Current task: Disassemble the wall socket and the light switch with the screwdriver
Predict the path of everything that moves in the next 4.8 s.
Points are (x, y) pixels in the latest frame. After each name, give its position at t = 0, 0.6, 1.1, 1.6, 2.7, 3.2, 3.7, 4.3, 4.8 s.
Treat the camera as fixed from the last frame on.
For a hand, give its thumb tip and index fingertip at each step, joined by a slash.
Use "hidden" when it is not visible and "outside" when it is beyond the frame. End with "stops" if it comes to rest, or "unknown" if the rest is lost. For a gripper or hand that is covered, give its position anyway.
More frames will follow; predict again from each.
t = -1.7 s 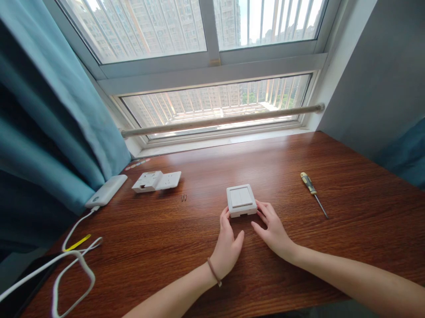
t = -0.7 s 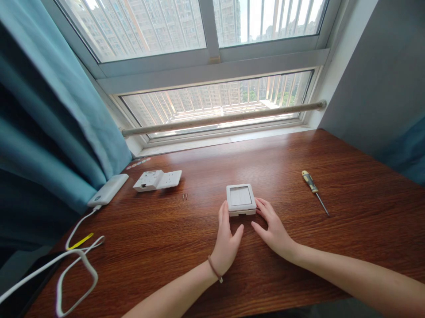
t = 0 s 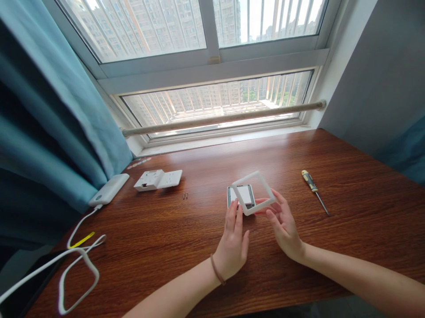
white square switch frame: (254, 193) (272, 172) (277, 179) stops
yellow and black screwdriver: (313, 187) (313, 187) (313, 187) (313, 187) (312, 183) (275, 172) (273, 176) (275, 185) (275, 188)
left hand: (246, 232)/(243, 207) (243, 227)/(246, 205) (238, 219)/(235, 199) (240, 221)/(237, 200) (241, 208)/(235, 189) (249, 206)/(244, 187) (248, 205)/(244, 187) (248, 207)/(244, 187) (247, 210)/(246, 190)
right hand: (270, 211)/(271, 191) (277, 187)/(274, 180) (280, 187)/(274, 184) (282, 187)/(277, 187) (303, 172)/(306, 172) (276, 170)/(282, 165) (277, 173)/(282, 169) (283, 189)/(276, 184) (281, 191)/(272, 190)

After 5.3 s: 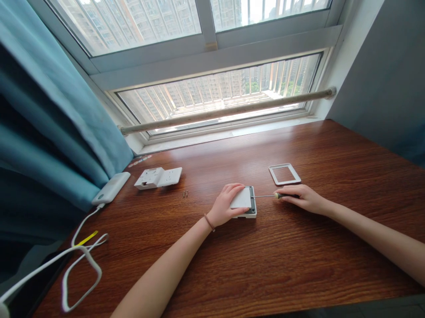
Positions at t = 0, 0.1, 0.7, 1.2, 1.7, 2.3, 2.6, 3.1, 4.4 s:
yellow and black screwdriver: (280, 195) (279, 194) (277, 194) (276, 198) (278, 200) (277, 198) (275, 201) (281, 202) (302, 174)
white switch rocker: (246, 197) (246, 197) (246, 197) (246, 197) (246, 197) (246, 197) (246, 197) (250, 197) (292, 176)
right hand: (284, 199)/(274, 194) (285, 196)/(274, 191) (283, 197)/(273, 192) (281, 200)/(273, 198) (282, 201)/(276, 203) (281, 198)/(276, 201) (279, 199)/(273, 203) (276, 205)/(279, 205) (299, 178)/(302, 186)

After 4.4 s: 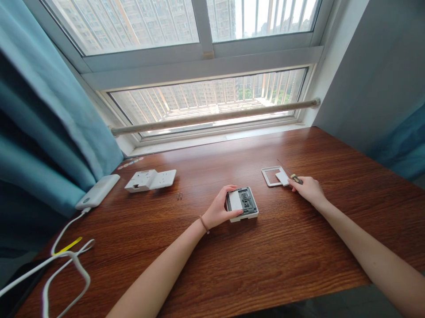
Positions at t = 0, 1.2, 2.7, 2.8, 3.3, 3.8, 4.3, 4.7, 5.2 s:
yellow and black screwdriver: (292, 176) (265, 189) (271, 193) (270, 200) (262, 211) (287, 174) (283, 176) (279, 178) (279, 173)
white switch rocker: (235, 201) (235, 201) (229, 199) (233, 203) (246, 210) (277, 177) (274, 179) stops
left hand: (242, 213)/(237, 191) (243, 214)/(238, 191) (240, 208)/(231, 186) (244, 213)/(234, 189) (254, 222)/(243, 194) (247, 215)/(238, 187) stops
right hand: (289, 180)/(292, 187) (267, 193)/(261, 186) (265, 199)/(269, 200) (262, 204)/(268, 209) (255, 215)/(257, 218) (283, 178)/(282, 178) (280, 181)/(280, 182) (279, 183)/(280, 183) (278, 181)/(278, 174)

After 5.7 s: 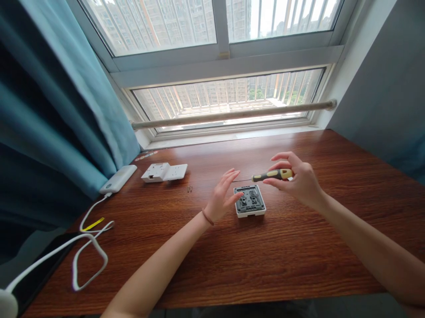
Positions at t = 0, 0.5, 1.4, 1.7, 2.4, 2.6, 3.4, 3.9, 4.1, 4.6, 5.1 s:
yellow and black screwdriver: (264, 177) (238, 176) (226, 175) (227, 176) (229, 176) (225, 176) (235, 179) (231, 174) (233, 178) (226, 177) (226, 179)
left hand: (242, 194)/(241, 174) (234, 188)/(236, 171) (233, 176)/(228, 170) (234, 177)/(229, 170) (238, 183)/(228, 176) (237, 182)/(224, 176) (242, 190)/(236, 182) (237, 184)/(241, 173) (240, 189)/(239, 181) (237, 183)/(236, 169) (241, 187)/(236, 180)
right hand: (264, 182)/(272, 163) (229, 186)/(234, 161) (247, 217)/(241, 191) stops

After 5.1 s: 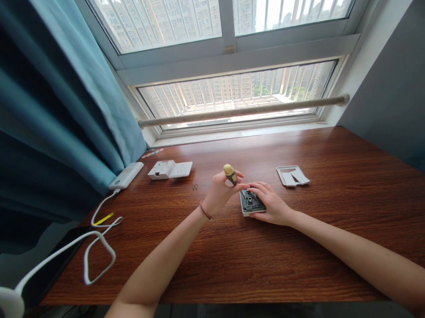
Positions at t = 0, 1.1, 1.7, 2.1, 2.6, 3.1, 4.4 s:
left hand: (248, 186)/(242, 178) (239, 174)/(234, 175) (244, 180)/(240, 178) (249, 189)/(243, 180) (247, 185)/(242, 171) (246, 186)/(242, 178) (242, 183)/(239, 172)
right hand: (253, 215)/(247, 191) (252, 215)/(247, 191) (252, 215)/(247, 191) (252, 215)/(247, 191) (253, 216)/(248, 189) (255, 211)/(254, 180) (254, 214)/(252, 182)

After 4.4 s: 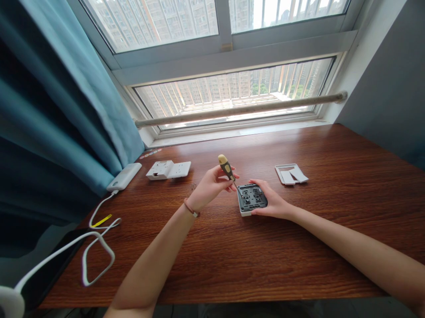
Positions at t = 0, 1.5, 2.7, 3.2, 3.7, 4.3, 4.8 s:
yellow and black screwdriver: (229, 173) (232, 171) (249, 207) (271, 182) stops
small metal screw: hidden hidden hidden (240, 196) (241, 197) (226, 183) (199, 183)
left hand: (239, 182)/(237, 171) (240, 179)/(239, 171) (253, 203)/(261, 198) (242, 198)/(242, 196) (243, 196)/(243, 197) (225, 178)/(225, 180) (200, 181)/(200, 183)
right hand: (253, 213)/(250, 181) (253, 214)/(249, 182) (249, 216)/(251, 199) (264, 187)/(265, 185) (262, 189)/(263, 187) stops

